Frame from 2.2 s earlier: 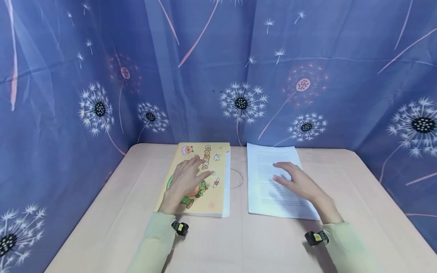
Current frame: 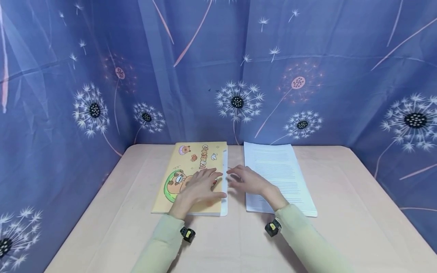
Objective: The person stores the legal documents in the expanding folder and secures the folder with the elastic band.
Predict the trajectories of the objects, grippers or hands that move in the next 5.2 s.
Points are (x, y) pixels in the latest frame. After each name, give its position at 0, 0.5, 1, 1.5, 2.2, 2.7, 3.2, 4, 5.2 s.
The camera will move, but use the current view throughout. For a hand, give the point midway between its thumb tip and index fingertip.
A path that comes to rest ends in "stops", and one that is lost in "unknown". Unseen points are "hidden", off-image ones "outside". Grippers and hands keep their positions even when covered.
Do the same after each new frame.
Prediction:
left hand: (226, 184) (228, 188) (227, 191) (227, 189) (221, 181) (211, 170) (201, 161) (180, 153) (176, 151)

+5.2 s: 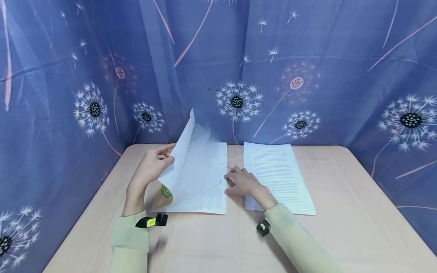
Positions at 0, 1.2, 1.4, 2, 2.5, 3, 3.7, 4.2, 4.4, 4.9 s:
right hand: (227, 184) (225, 185) (223, 184) (224, 184) (233, 179) (247, 175) (268, 175) (286, 176) (291, 176) (300, 176)

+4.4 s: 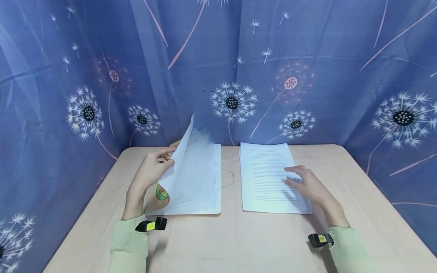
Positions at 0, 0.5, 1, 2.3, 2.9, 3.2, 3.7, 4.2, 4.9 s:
white printed document: (270, 176) (270, 176) (270, 176) (275, 175) (276, 167) (277, 164) (275, 157) (269, 147) (254, 137)
right hand: (287, 175) (296, 175) (298, 177) (301, 179) (303, 172) (304, 170) (303, 163) (300, 155) (285, 144)

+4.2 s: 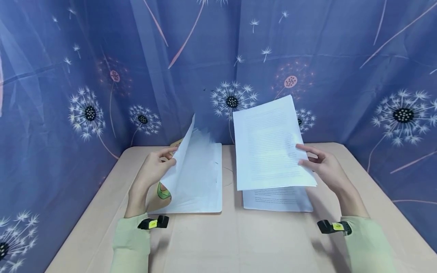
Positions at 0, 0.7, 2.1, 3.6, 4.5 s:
white printed document: (269, 146) (254, 135) (221, 137) (210, 153) (201, 155)
right hand: (300, 153) (285, 142) (250, 139) (233, 151) (215, 154)

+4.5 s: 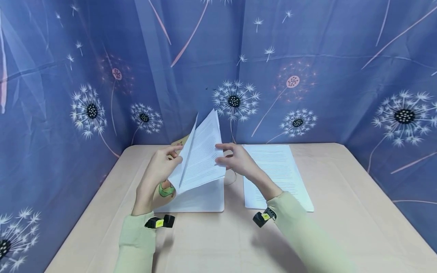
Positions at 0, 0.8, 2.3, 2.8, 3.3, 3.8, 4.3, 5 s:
white printed document: (203, 154) (198, 159) (193, 161) stops
right hand: (217, 153) (209, 156) (196, 164) (203, 159) (219, 159) (235, 161) (251, 165) (277, 169)

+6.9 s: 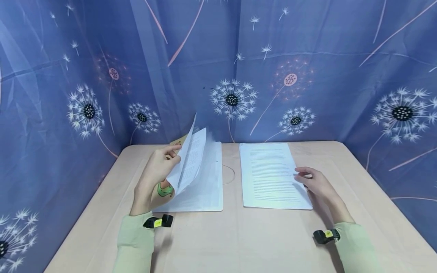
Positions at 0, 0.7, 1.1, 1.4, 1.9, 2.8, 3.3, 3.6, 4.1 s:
white printed document: (271, 174) (271, 174) (271, 173) (273, 174) (277, 177) (279, 175) (277, 170) (277, 167) (280, 163)
right hand: (298, 172) (298, 177) (300, 178) (302, 177) (304, 179) (306, 177) (307, 173) (307, 171) (309, 168)

